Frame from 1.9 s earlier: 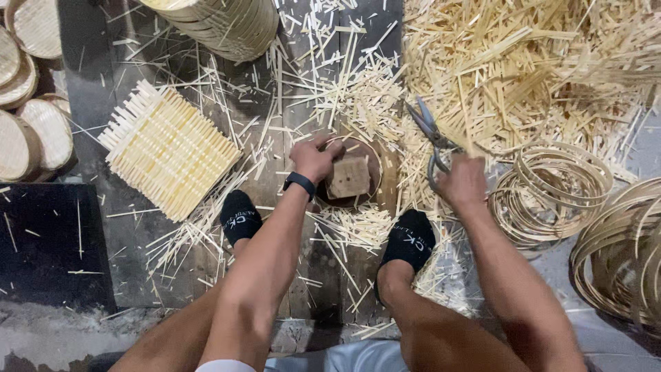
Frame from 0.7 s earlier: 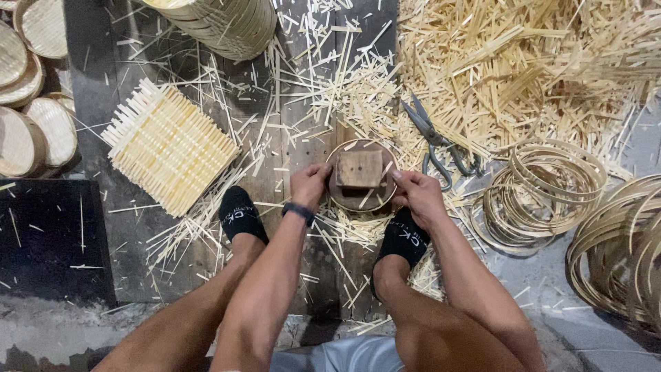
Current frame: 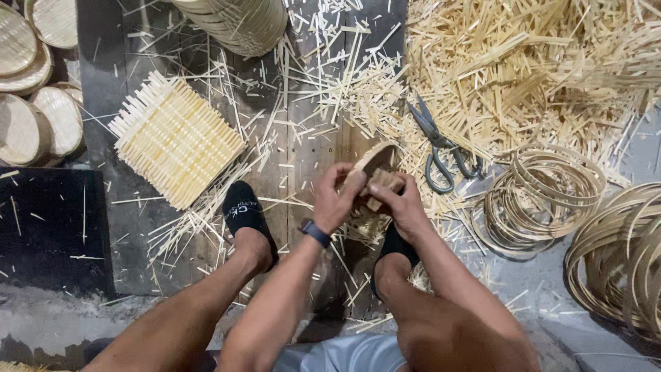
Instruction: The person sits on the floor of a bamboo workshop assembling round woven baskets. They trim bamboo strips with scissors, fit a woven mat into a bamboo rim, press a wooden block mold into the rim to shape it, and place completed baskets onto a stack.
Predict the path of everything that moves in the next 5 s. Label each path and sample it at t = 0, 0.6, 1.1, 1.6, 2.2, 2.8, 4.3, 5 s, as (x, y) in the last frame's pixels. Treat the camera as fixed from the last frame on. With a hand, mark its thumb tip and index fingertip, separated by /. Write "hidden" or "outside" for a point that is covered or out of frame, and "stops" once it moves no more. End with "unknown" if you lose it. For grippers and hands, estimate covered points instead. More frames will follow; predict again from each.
round wooden block mold: (380, 181) (400, 200) (399, 206) (404, 209) (366, 165) (360, 165) hidden hidden
round woven basket: (370, 167) (334, 161) (317, 67) outside outside stops
woven bamboo mat: (178, 142) (178, 142) (178, 142) (178, 142) (178, 142) (177, 134) (347, 166) (347, 166)
bamboo rim hoop: hidden hidden hidden hidden hidden hidden (543, 166) (438, 242)
left hand: (358, 177)/(352, 165) (314, 144)/(303, 138) (314, 117)/(319, 115) (220, 8)/outside (340, 154)/(341, 151) (223, 168)/(208, 148) (272, 162)/(262, 152) (374, 103)/(378, 168)
right hand: (375, 188)/(390, 174) (418, 206)/(399, 194) (422, 210)/(404, 200) (426, 212)/(407, 204) (408, 157)/(386, 150) (402, 182)/(393, 193) (515, 132)/(522, 130) (400, 172)/(399, 163)

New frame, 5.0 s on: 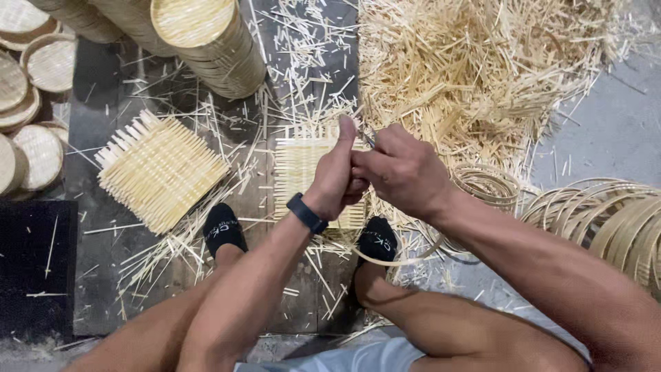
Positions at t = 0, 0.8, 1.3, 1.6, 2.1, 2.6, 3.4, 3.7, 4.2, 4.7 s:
metal scissors: (370, 139) (370, 139) (370, 139) (370, 139) (370, 139) (370, 139) (370, 139) (370, 139) (370, 139) (392, 167)
woven bamboo mat: (313, 184) (313, 184) (313, 184) (313, 184) (313, 184) (313, 184) (332, 164) (321, 188) (325, 187) (345, 186)
bamboo rim hoop: (398, 222) (332, 208) (324, 185) (324, 188) (323, 188) (330, 189) (333, 191) (328, 198) (329, 194) hidden
left hand: (340, 118)/(346, 169) (315, 157)/(318, 171) (289, 153)/(293, 162) (292, 185)/(287, 175) (292, 188)/(287, 184) (299, 188)/(294, 184) (322, 162)/(325, 159) (321, 161)/(320, 166) (326, 163)/(314, 162) (321, 221)/(325, 213)
right hand: (362, 169)/(361, 161) (366, 158)/(367, 183) (362, 180)/(361, 174) (355, 181)/(360, 176) (354, 181)/(359, 178) (359, 180)/(362, 176) (317, 230)/(322, 192) (331, 157)/(336, 166) (368, 134)/(372, 139) (413, 195)/(425, 184)

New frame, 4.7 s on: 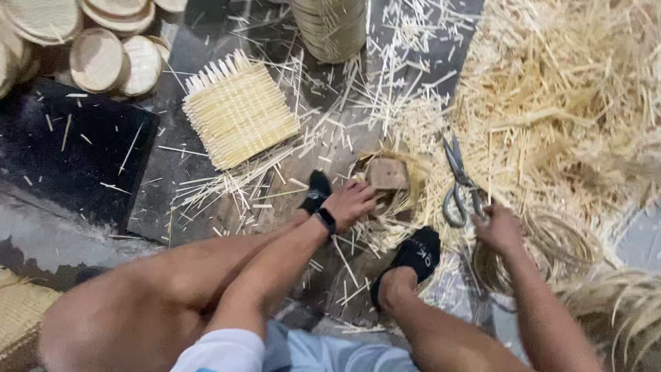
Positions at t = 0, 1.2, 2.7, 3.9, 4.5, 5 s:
metal scissors: (461, 181) (452, 200) (432, 187) (436, 192) (427, 186) (429, 190)
woven bamboo mat: (408, 184) (387, 166) (389, 187) (383, 180) (388, 183) (379, 177)
left hand: (366, 209)/(373, 203) (373, 212)/(393, 189) (380, 212)/(395, 175) (378, 206)/(395, 174) (370, 213)/(388, 164) (377, 206)/(372, 156)
right hand: (468, 216)/(485, 210) (434, 221)/(453, 226) (440, 214)/(456, 214) (439, 210)/(452, 204) (429, 208)/(453, 198) (433, 208)/(449, 209)

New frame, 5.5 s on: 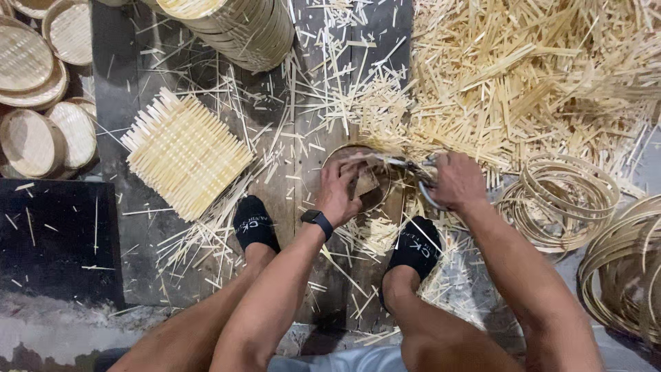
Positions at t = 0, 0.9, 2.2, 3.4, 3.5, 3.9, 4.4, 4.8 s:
metal scissors: (413, 168) (407, 169) (455, 157) stops
round wooden block mold: (359, 179) (361, 182) (368, 190) (386, 180) (387, 179) (411, 194) (402, 218) (407, 218)
woven bamboo mat: (356, 177) (358, 182) (371, 187) (372, 170) (376, 167) (347, 177) (342, 154) outside
left hand: (355, 203)/(359, 161) (362, 214)/(375, 172) (336, 167)/(333, 168) (367, 181)/(362, 160) (365, 174)/(361, 158) (325, 146)/(328, 164) (342, 189)/(357, 175) (228, 8)/(239, 2)
right hand: (422, 187)/(443, 166) (421, 184)/(438, 169) (399, 194)/(405, 196) (379, 194)/(395, 177) (376, 191)/(390, 176) (423, 201)/(411, 193) (415, 224)/(408, 214) (421, 222)/(412, 217)

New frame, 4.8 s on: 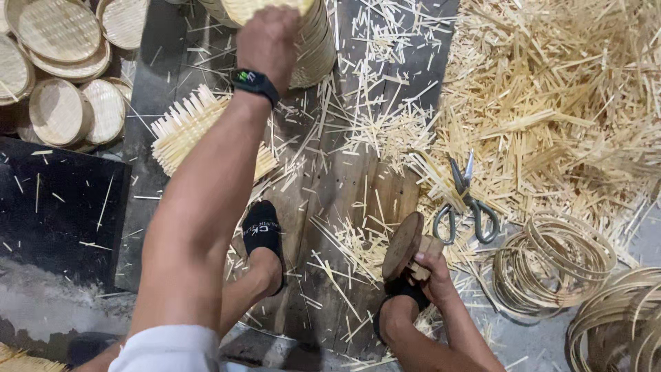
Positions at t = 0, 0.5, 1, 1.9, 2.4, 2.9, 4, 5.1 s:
round wooden block mold: (409, 249) (399, 244) (376, 202) hidden hidden hidden hidden hidden
woven bamboo mat: (196, 134) (196, 134) (196, 134) (372, 202) (358, 202) (371, 201) stops
bamboo rim hoop: hidden hidden hidden hidden hidden (598, 222) (405, 244) (371, 208)
left hand: (284, 27)/(294, 24) (359, 146)/(342, 124) (279, 182)/(275, 160) (368, 246)/(369, 227) (320, 196)/(306, 180) (328, 175)/(323, 163) (386, 188)/(393, 201) (339, 179)/(336, 173)
right hand: (422, 255)/(413, 249) (419, 248)/(400, 236) (400, 223)/(394, 234) (403, 213)/(408, 205) (476, 215)/(495, 210) (564, 252)/(565, 249) (414, 203)/(421, 197) (409, 200)/(414, 196)

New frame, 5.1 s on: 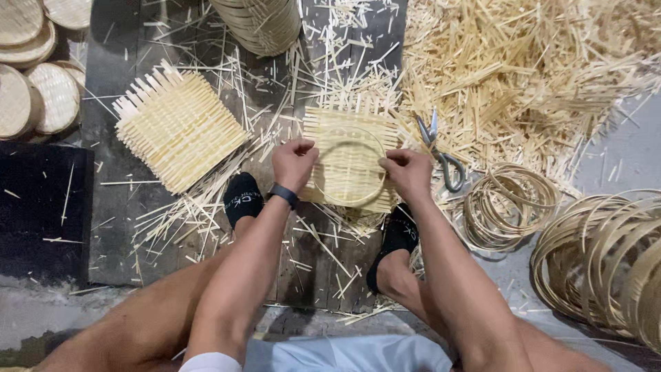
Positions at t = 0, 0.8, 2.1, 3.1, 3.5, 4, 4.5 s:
metal scissors: (436, 152) (436, 152) (436, 152) (426, 157) (438, 216) (439, 122) (565, 81)
round wooden block mold: hidden hidden hidden (338, 167) (343, 168) (334, 178) (326, 186)
woven bamboo mat: (351, 157) (351, 157) (348, 171) (345, 155) (351, 149) (349, 153) (341, 163)
bamboo rim hoop: (349, 173) (348, 165) (350, 174) (338, 166) (341, 167) (334, 176) (327, 184)
pile of bamboo scraps: (516, 77) (516, 77) (516, 77) (516, 77) (516, 77) (543, 10) (606, 11)
left hand: (316, 147)/(312, 142) (317, 156)/(311, 151) (348, 133)/(347, 136) (325, 202)/(331, 196) (357, 186)/(339, 151) (347, 200)/(337, 164) (339, 213)/(328, 173)
right hand: (384, 160)/(387, 157) (381, 162)/(386, 157) (358, 139)/(369, 144) (414, 189)/(447, 172) (442, 234)/(443, 232) (440, 128)/(439, 131) (567, 86)/(576, 89)

